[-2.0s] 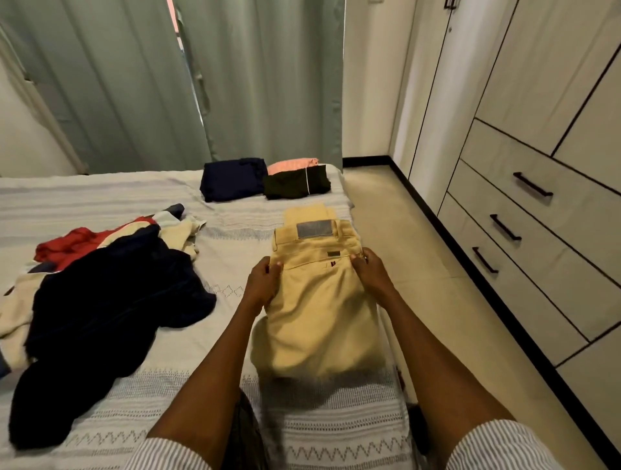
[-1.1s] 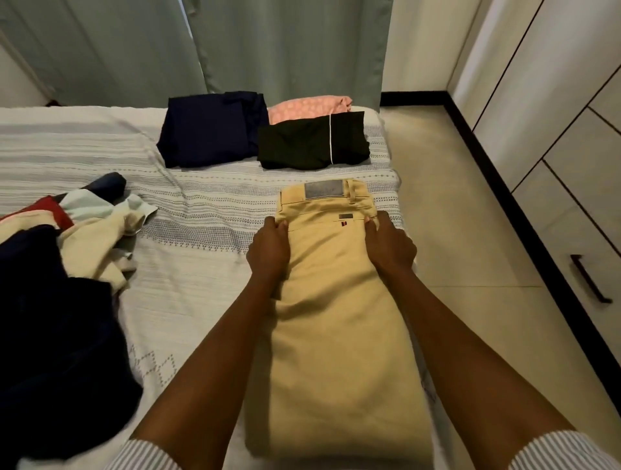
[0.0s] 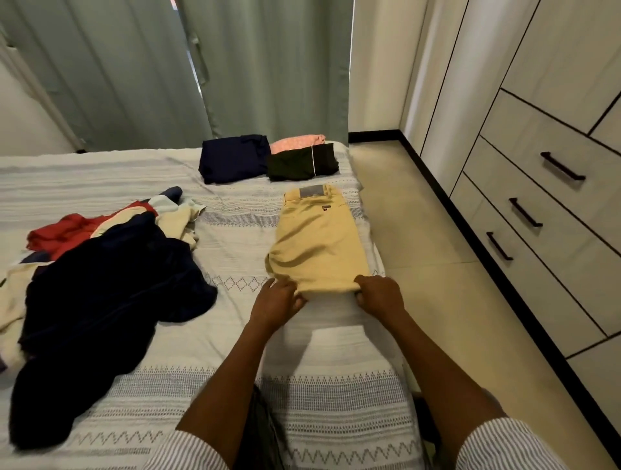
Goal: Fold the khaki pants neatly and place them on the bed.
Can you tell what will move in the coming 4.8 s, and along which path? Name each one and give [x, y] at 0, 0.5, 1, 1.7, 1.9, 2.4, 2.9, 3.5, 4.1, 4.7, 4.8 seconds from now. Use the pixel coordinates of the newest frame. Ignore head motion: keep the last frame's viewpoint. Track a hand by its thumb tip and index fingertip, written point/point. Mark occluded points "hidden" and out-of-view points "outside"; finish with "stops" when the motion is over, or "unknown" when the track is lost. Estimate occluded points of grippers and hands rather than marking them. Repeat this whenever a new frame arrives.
khaki pants: [317, 247] [328, 259] [319, 247] [318, 242] [318, 242] [318, 241] [294, 187] [255, 162] [233, 150] stops
left hand: [303, 303]/[292, 300] [287, 234]/[280, 251] [291, 213]/[283, 224] [315, 254]/[310, 241] [321, 270]/[306, 246] [306, 276]/[299, 252] [265, 171]/[260, 172] [239, 141]/[218, 134] [216, 128]/[202, 128] [186, 192]/[191, 189] [174, 202]/[178, 197]
right hand: [362, 291]/[360, 291] [366, 234]/[366, 232] [347, 212]/[351, 211] [323, 253]/[329, 240] [337, 283]/[343, 256] [355, 269]/[345, 241] [309, 154]/[318, 144] [272, 134]/[272, 132] [251, 129]/[262, 125] [219, 194]/[211, 197] [204, 209]/[199, 212]

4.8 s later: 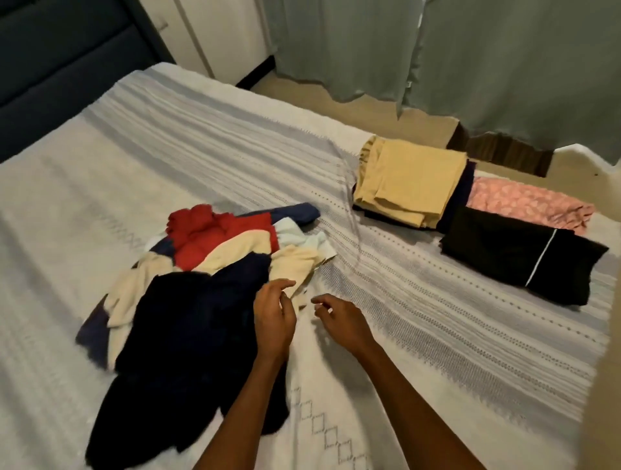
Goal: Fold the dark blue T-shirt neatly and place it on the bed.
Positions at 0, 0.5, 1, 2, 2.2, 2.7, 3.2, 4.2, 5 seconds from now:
dark blue printed T-shirt: [189, 354] [183, 373] outside outside outside outside outside hidden outside
left hand: [282, 298]/[291, 286] [191, 407]/[199, 388] outside/[239, 457] outside outside outside unknown
right hand: [317, 306]/[311, 301] [257, 406]/[255, 382] outside outside outside outside unknown

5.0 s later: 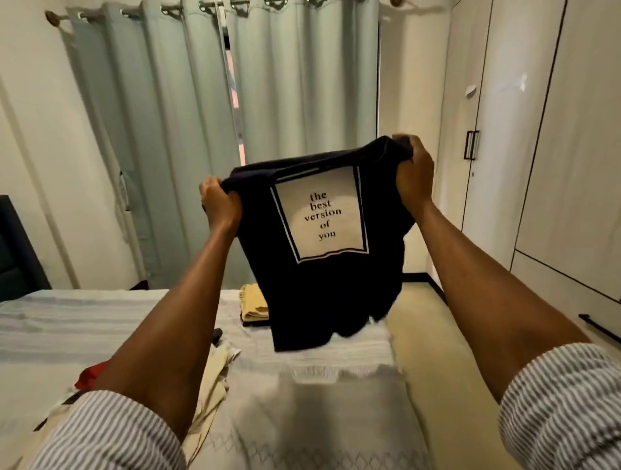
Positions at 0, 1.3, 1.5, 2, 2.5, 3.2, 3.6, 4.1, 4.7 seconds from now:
dark blue printed T-shirt: [320, 247] [309, 459] outside outside outside [294, 458] [297, 461] [294, 465] outside
left hand: [225, 190]/[229, 191] outside outside outside outside outside outside outside outside
right hand: [402, 159]/[391, 145] outside outside outside outside [154, 458]/[147, 455] outside/[170, 455] [180, 465]/outside outside

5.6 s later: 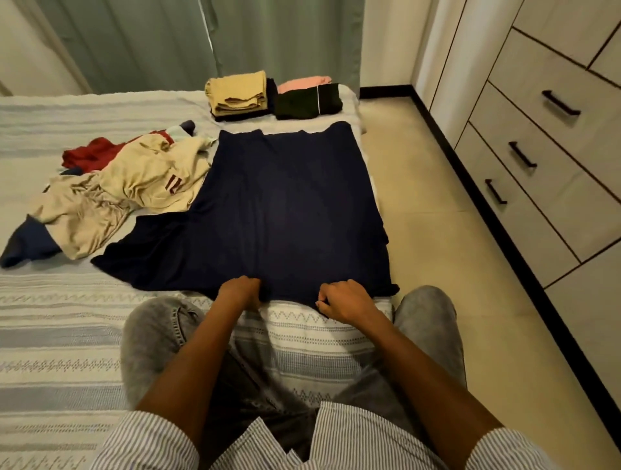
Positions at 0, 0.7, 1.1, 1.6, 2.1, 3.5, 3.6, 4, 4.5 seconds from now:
dark blue printed T-shirt: [277, 218] [273, 227] [267, 238] [266, 243] [271, 230] [316, 233] [316, 233] [316, 233] [318, 228]
cream garment with dark stripes: [157, 172] [157, 172] [157, 172] [157, 172] [157, 172] [157, 172] [172, 164] [143, 168] [137, 160]
left hand: [255, 304]/[254, 294] [357, 252]/[360, 241] [358, 216]/[362, 212] [354, 180]/[355, 174] [344, 154]/[344, 142] [201, 193]/[189, 196] [199, 196]/[189, 187] [168, 193]/[157, 185] [215, 175]/[205, 179]
right hand: [318, 300]/[326, 300] [381, 225]/[386, 214] [389, 213]/[389, 214] [366, 172]/[371, 174] [349, 139]/[343, 136] [221, 174]/[223, 164] [210, 175]/[208, 164] [177, 181]/[173, 175] [214, 146]/[234, 148]

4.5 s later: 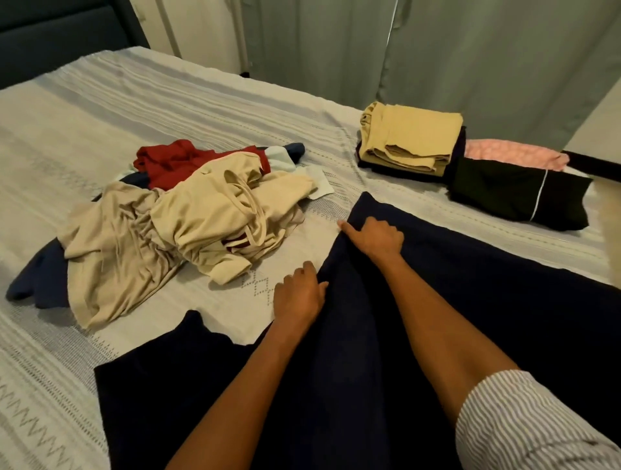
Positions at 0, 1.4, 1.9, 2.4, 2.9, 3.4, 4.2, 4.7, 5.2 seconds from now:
dark blue printed T-shirt: [427, 354] [409, 344] [430, 356] [440, 355] [440, 359] [446, 361] [442, 365] [419, 387] [425, 391]
left hand: [325, 280]/[308, 275] [149, 464]/[127, 454] outside outside outside outside outside outside/[385, 429] [395, 369]/[385, 339]
right hand: [343, 222]/[369, 229] [219, 366]/[236, 360] [280, 387]/[294, 400] outside/[379, 462] [375, 447]/[370, 441] [354, 453]/[356, 430] [370, 433]/[369, 403] [410, 403]/[399, 385] [400, 279]/[396, 266]

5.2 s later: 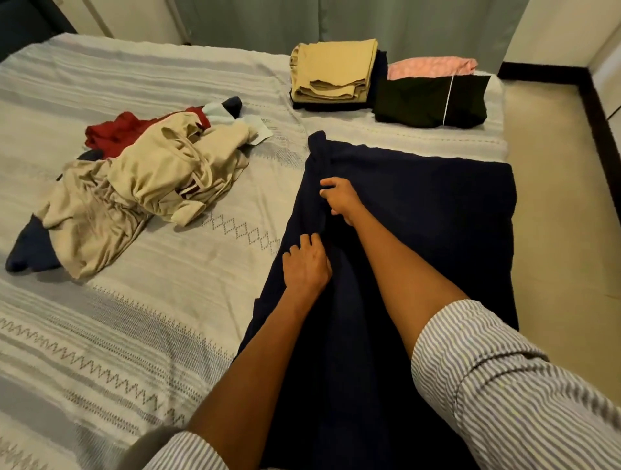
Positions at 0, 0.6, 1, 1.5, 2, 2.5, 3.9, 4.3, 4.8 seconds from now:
dark blue printed T-shirt: [388, 296] [391, 260] [391, 270] [385, 293] [401, 317] [393, 338] [403, 342] [394, 339] [375, 340]
left hand: [322, 254]/[312, 236] [334, 205]/[335, 189] [346, 224]/[341, 211] [338, 250]/[341, 241] [319, 358]/[283, 324] [285, 392]/[267, 378] [273, 397]/[277, 400] [258, 428]/[223, 382] [289, 407]/[284, 364]
right hand: [323, 191]/[321, 183] [349, 141]/[338, 129] [380, 168]/[376, 152] [372, 190]/[371, 180] [320, 299]/[304, 296] [318, 303]/[349, 316] [312, 328]/[305, 320] [311, 325]/[301, 311] [377, 341]/[402, 303]

